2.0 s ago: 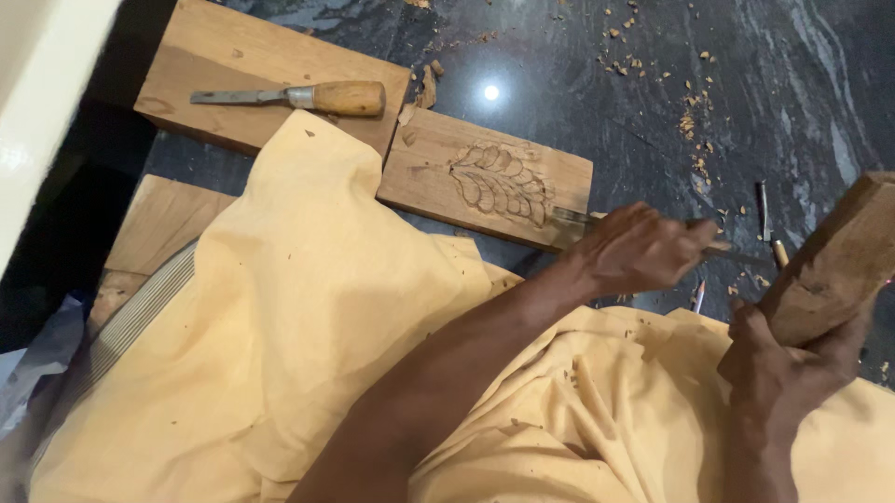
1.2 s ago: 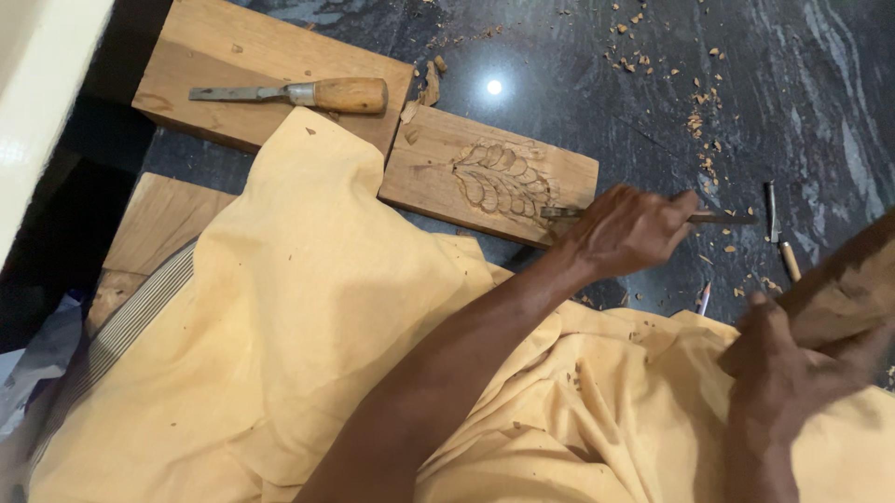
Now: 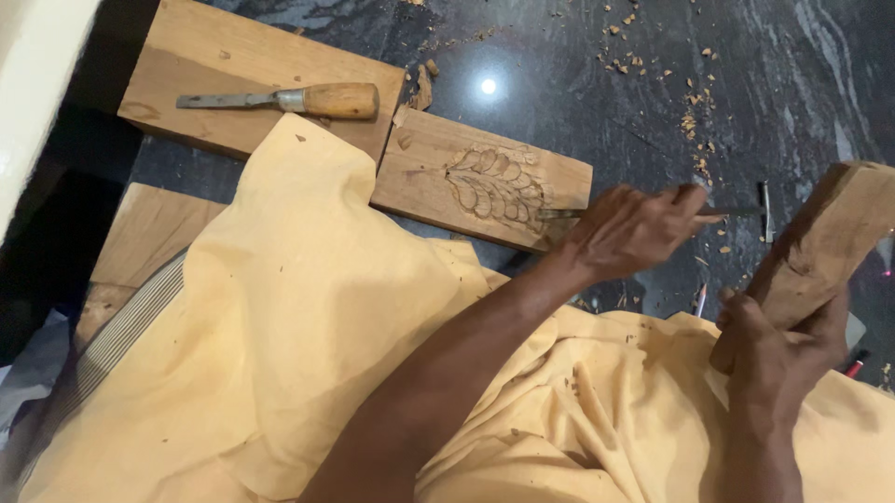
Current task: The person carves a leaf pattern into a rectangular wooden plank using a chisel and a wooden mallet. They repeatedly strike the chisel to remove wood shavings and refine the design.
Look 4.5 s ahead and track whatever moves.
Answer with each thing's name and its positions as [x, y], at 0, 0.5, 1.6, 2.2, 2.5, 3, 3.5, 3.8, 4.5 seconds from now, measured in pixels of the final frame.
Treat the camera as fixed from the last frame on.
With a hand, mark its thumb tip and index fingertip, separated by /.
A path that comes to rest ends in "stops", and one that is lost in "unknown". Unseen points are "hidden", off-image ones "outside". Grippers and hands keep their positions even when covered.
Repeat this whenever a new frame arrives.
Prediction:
wooden block mallet: [814, 254] [812, 256] [805, 233] [820, 233] [813, 239] [814, 235] [792, 199] [804, 212] [803, 166]
long thin all-metal chisel: [649, 212] [645, 209] [637, 204] [643, 196] [640, 210] [637, 201] [631, 195] [625, 195] [623, 172]
left hand: [700, 215]/[678, 212] [699, 215]/[677, 207] [689, 211]/[680, 202] [694, 195]/[684, 198] [692, 213]/[672, 219] [684, 201]/[672, 203] [682, 193]/[662, 195] [671, 181]/[662, 185] [668, 155]/[658, 161]
right hand: [731, 303]/[789, 271] [729, 299]/[788, 275] [730, 289]/[773, 265] [750, 280]/[812, 250] [737, 282]/[792, 254] [734, 278]/[789, 254] [726, 262]/[800, 218] [729, 253]/[781, 221] [736, 225]/[771, 197]

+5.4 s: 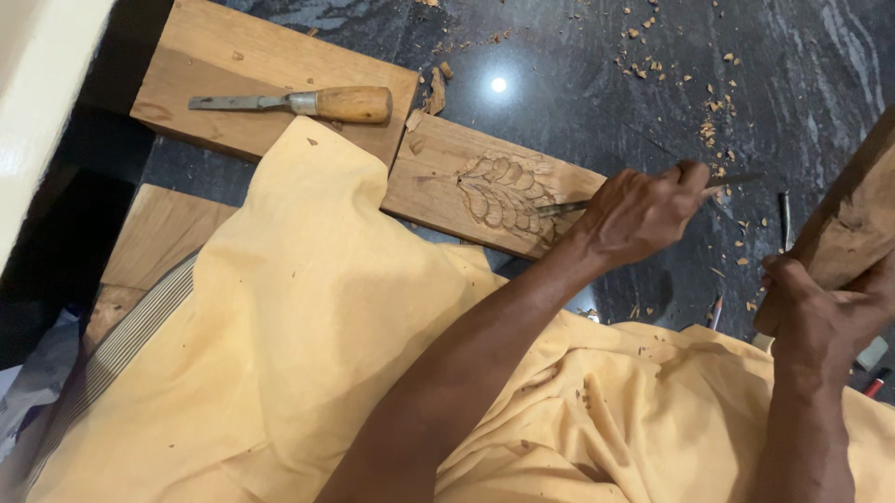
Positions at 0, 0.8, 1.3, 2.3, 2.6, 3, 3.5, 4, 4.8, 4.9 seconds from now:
wooden block mallet: [847, 217] [829, 148] [848, 196] [833, 171] [821, 256] [670, 272] [657, 293] [647, 286] [658, 280] [657, 280]
long thin all-metal chisel: [649, 193] [622, 182] [646, 186] [638, 181] [728, 222] [501, 121] [486, 158] [443, 179] [461, 198] [462, 198]
left hand: [708, 186]/[687, 185] [686, 165]/[682, 159] [700, 178]/[683, 185] [690, 172]/[674, 172] [771, 228]/[777, 207] [502, 63]/[525, 48] [508, 182]/[504, 186] [500, 200]/[502, 202] [509, 219]/[516, 214] [508, 218]/[516, 213]
right hand: [778, 264]/[830, 240] [758, 232]/[812, 199] [773, 262]/[840, 232] [764, 253]/[852, 194] [747, 312]/[786, 287] [659, 323]/[670, 296] [659, 358]/[667, 312] [642, 351]/[656, 307] [655, 347]/[674, 302] [655, 347]/[672, 302]

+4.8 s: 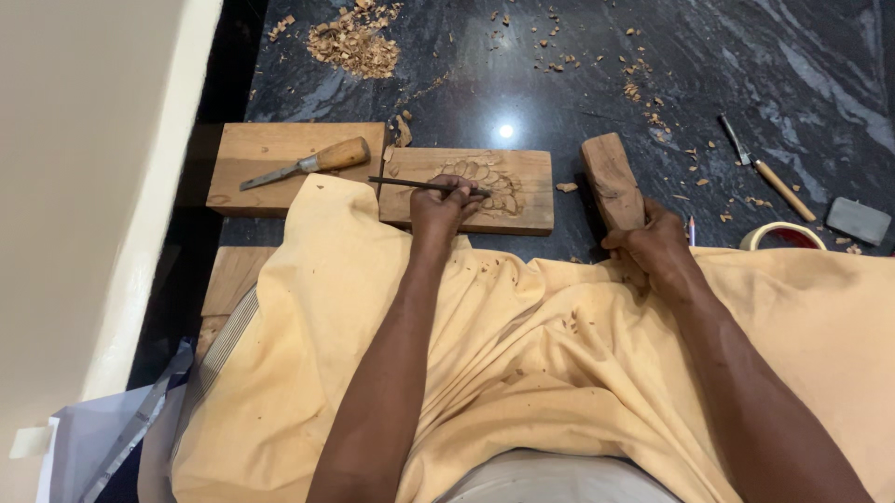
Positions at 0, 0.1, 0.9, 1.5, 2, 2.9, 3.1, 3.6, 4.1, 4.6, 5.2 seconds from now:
wooden block mallet: [617, 198] [617, 199] [612, 210] [596, 200] [584, 176] [568, 193] [568, 193] [568, 193] [568, 193] [568, 193] [575, 205]
long thin all-metal chisel: [428, 186] [429, 186] [275, 187] [410, 109] [451, 92] [432, 103] stops
small gouge with slim wooden handle: [785, 190] [785, 190] [785, 190] [785, 190] [785, 190] [666, 123] [591, 114] [591, 114] [572, 141] [401, 124] [405, 169]
short metal chisel with flared blade: [734, 140] [734, 140] [734, 140] [734, 140] [734, 140] [717, 141] [706, 146] [705, 142] stops
left hand: [465, 188]/[470, 183] [466, 188]/[471, 183] [267, 225]/[266, 223] [393, 127]/[393, 136] [431, 132]/[421, 125] [359, 130]/[355, 121] [361, 128]/[357, 122] [365, 133]/[366, 125] [497, 198]/[496, 178] [516, 210]/[519, 201] [448, 189]/[446, 184]
right hand: [608, 239]/[617, 203] [609, 239]/[616, 203] [614, 251]/[621, 220] [607, 247]/[615, 211] [600, 231]/[619, 204] [707, 167]/[721, 158] [712, 153]/[728, 138] [654, 144]/[667, 139] [601, 165]/[616, 163] [553, 200]/[550, 194] [565, 227]/[599, 205]

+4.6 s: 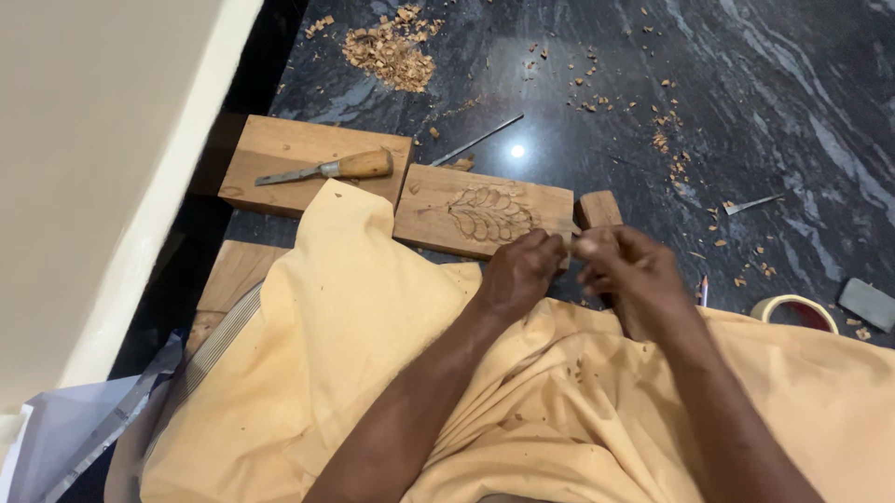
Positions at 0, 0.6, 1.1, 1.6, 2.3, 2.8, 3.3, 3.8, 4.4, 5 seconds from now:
wooden block mallet: [607, 238] [618, 255] [616, 257] [620, 260] [636, 256] [714, 168] [581, 124] [524, 205] [585, 133] [587, 127]
small gouge with slim wooden handle: [573, 246] [474, 219] [491, 211] [494, 210] [511, 218] [520, 218] [531, 211] [533, 208] [535, 205] [524, 202]
left hand: [553, 250]/[557, 242] [482, 217]/[480, 212] [487, 221]/[484, 214] [482, 213]/[483, 214] [488, 217]/[488, 216] [492, 222]/[494, 215] [500, 220]/[497, 220] [498, 224]/[489, 228] [503, 223]/[498, 220] [500, 217]/[497, 214]
right hand: [595, 247]/[590, 239] [598, 271]/[634, 253] [594, 282]/[632, 254] [600, 289]/[632, 264] [616, 273]/[623, 255] [647, 238]/[689, 186] [565, 191]/[598, 98] [566, 208]/[525, 182] [611, 182]/[611, 103] [612, 183]/[620, 105]

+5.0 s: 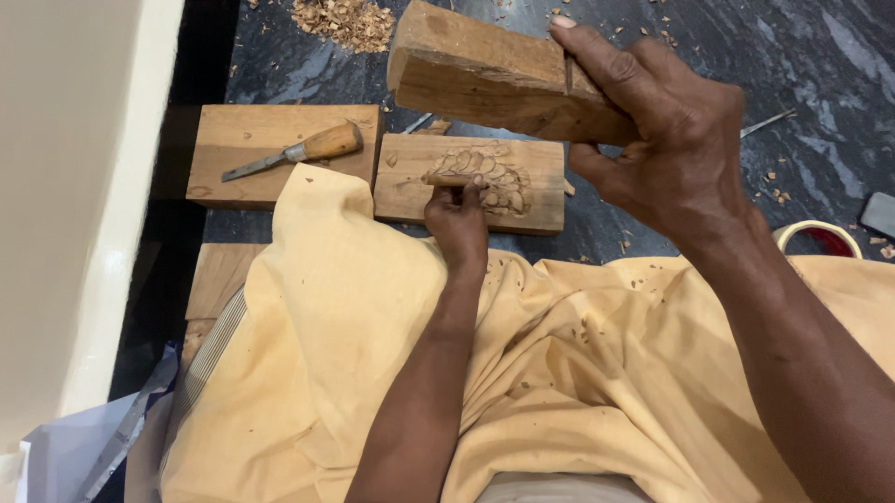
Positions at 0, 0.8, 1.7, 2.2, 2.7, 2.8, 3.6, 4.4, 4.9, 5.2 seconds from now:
wooden block mallet: [506, 75] [460, 119] [520, 82] [518, 75] [466, 165] [460, 147] [545, 84] [489, 72] [471, 151] [544, 101]
small gouge with slim wooden handle: [453, 180] [465, 179] [449, 172] [461, 174] [472, 177] stops
left hand: [477, 178]/[473, 175] [485, 179]/[483, 185] [477, 171]/[474, 171] [484, 180]/[480, 176] [489, 180]/[484, 179] [493, 183]/[489, 184] [489, 178]/[484, 179] [490, 182]/[492, 186] [498, 183]/[492, 177] [488, 181]/[489, 177]
right hand: [582, 129]/[571, 33] [545, 138]/[489, 76] [588, 134]/[578, 42] [594, 131]/[586, 35] [539, 143]/[478, 116] [534, 136]/[480, 110] [616, 139]/[608, 52] [571, 123]/[557, 35] [557, 166]/[509, 127] [609, 146]/[597, 70]

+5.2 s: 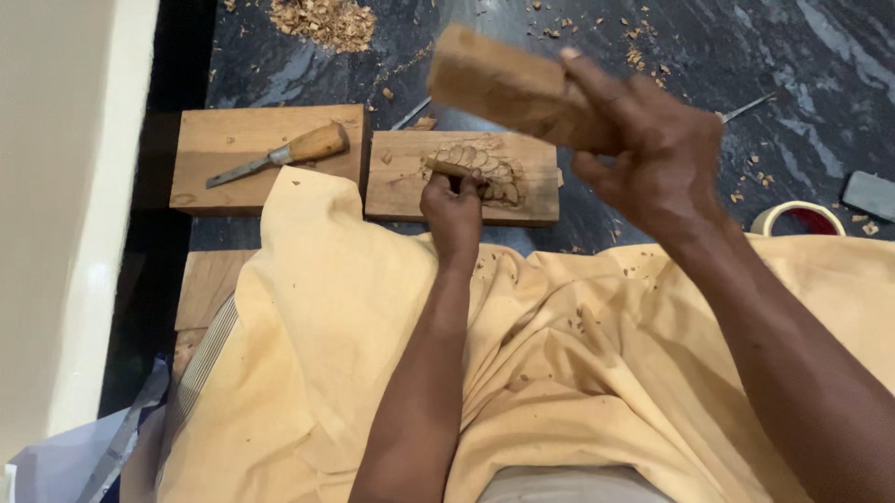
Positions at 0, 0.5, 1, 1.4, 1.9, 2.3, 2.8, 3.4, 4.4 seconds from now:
wooden block mallet: [520, 92] [545, 58] [529, 88] [557, 73] [570, 75] [580, 60] [568, 90] [611, 88] [480, 137]
small gouge with slim wooden handle: [453, 169] [463, 166] [462, 165] [482, 165] [460, 165] [473, 163] [462, 164] [459, 164] [475, 176]
right hand: [585, 134]/[570, 60] [610, 113]/[612, 21] [580, 144]/[580, 65] [614, 135]/[627, 44] [616, 139]/[642, 43] [621, 126]/[651, 31] [599, 158]/[624, 61] [628, 152]/[670, 65] [554, 141]/[523, 83]

